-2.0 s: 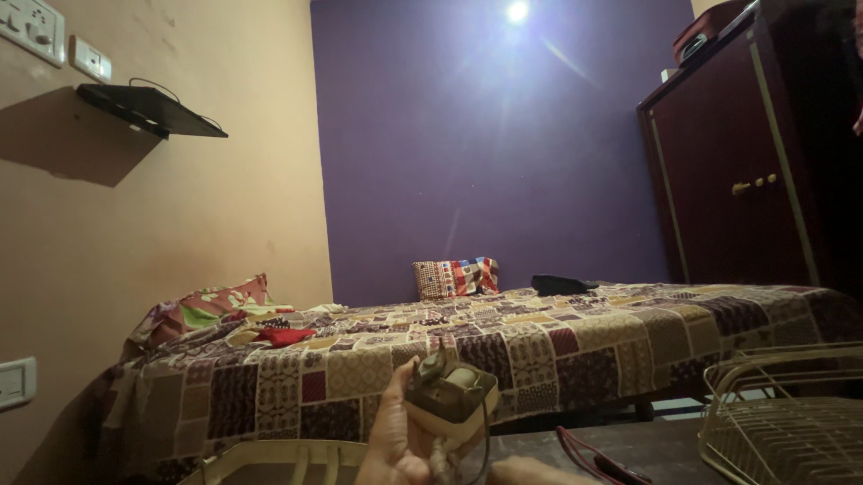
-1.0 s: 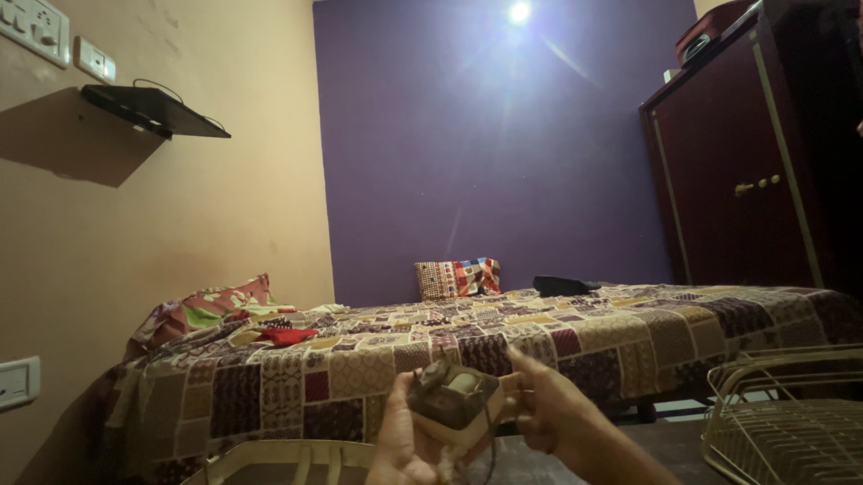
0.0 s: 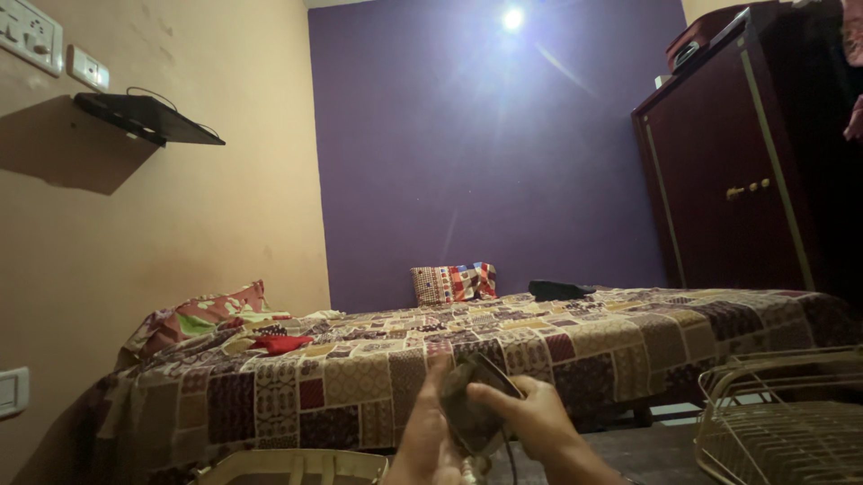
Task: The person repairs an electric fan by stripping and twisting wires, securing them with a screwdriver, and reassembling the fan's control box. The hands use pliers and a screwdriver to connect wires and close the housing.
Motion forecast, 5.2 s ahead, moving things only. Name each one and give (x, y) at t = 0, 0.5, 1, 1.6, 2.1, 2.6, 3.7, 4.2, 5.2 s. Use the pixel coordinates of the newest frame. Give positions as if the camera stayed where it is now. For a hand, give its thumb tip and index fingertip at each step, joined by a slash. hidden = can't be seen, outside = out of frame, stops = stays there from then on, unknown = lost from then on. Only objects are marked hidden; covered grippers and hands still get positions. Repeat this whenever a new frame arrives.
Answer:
fan motor unit with cream vented cover: (477, 401) (460, 395) (429, 408) (445, 404) (447, 409) (461, 409) (478, 397) (470, 393) (463, 395)
long thin metal screw: hidden hidden hidden hidden hidden (464, 389) (493, 366) (484, 362) hidden
left hand: (441, 360)/(479, 377) (428, 353)/(465, 371) (400, 375)/(442, 371) (413, 374)/(450, 362) (424, 377)/(457, 373) (435, 372)/(473, 378) (423, 366)/(493, 366) (422, 351)/(483, 368) (414, 353)/(474, 362)
right hand: (476, 388)/(488, 400) (449, 420)/(465, 359) (450, 406)/(433, 378) (470, 342)/(457, 347) (462, 391)/(452, 396) (473, 377)/(471, 382) (505, 348)/(505, 346) (498, 349)/(496, 348) (487, 360)/(480, 362)

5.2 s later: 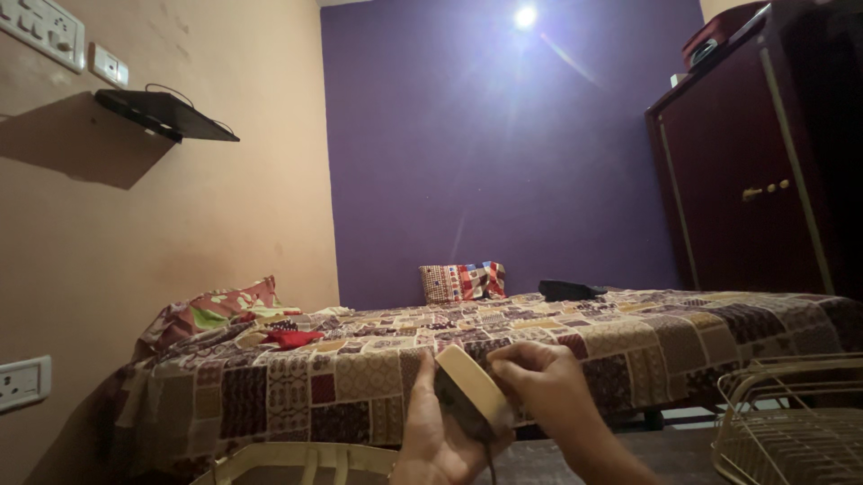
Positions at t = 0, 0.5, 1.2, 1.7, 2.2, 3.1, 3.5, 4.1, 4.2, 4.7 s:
fan motor unit with cream vented cover: (471, 395) (460, 387) (470, 396) (476, 390) (468, 387) (471, 387) (472, 387) (453, 391) stops
long thin metal screw: hidden hidden hidden hidden hidden hidden (499, 357) (482, 361) (479, 361) (481, 368)
left hand: (422, 352)/(482, 362) (419, 355)/(477, 356) (418, 364)/(465, 378) (423, 362)/(470, 371) (410, 365)/(465, 361) (414, 361)/(471, 356) (416, 358)/(473, 352) (389, 371)/(451, 351) stops
right hand: (496, 360)/(488, 362) (462, 366)/(463, 353) outside unknown

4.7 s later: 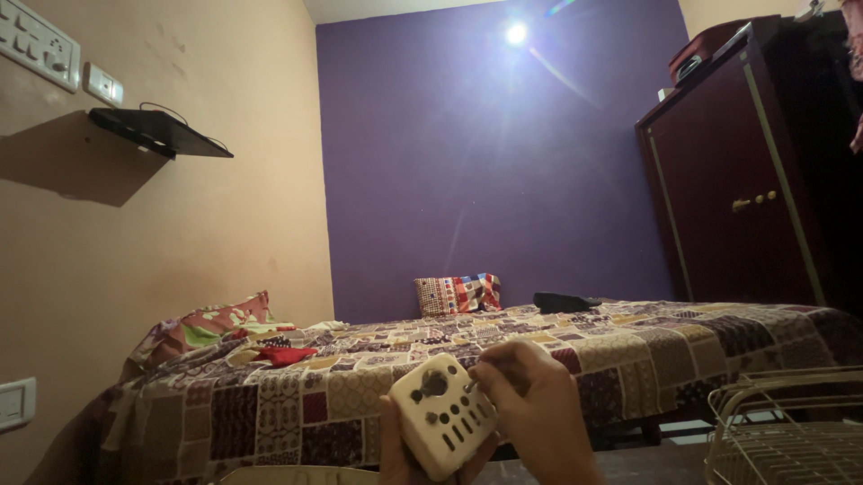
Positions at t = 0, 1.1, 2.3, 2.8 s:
fan motor unit with cream vented cover: (444, 415) (481, 406) (465, 417) (479, 423)
long thin metal screw: (472, 385) (531, 388) hidden hidden
left hand: (381, 388)/(442, 372) (434, 384)/(482, 370) (427, 395)/(468, 383) (437, 385)/(481, 388)
right hand: (480, 366)/(482, 359) (540, 359)/(534, 352) (466, 429)/(492, 413) (489, 409)/(498, 419)

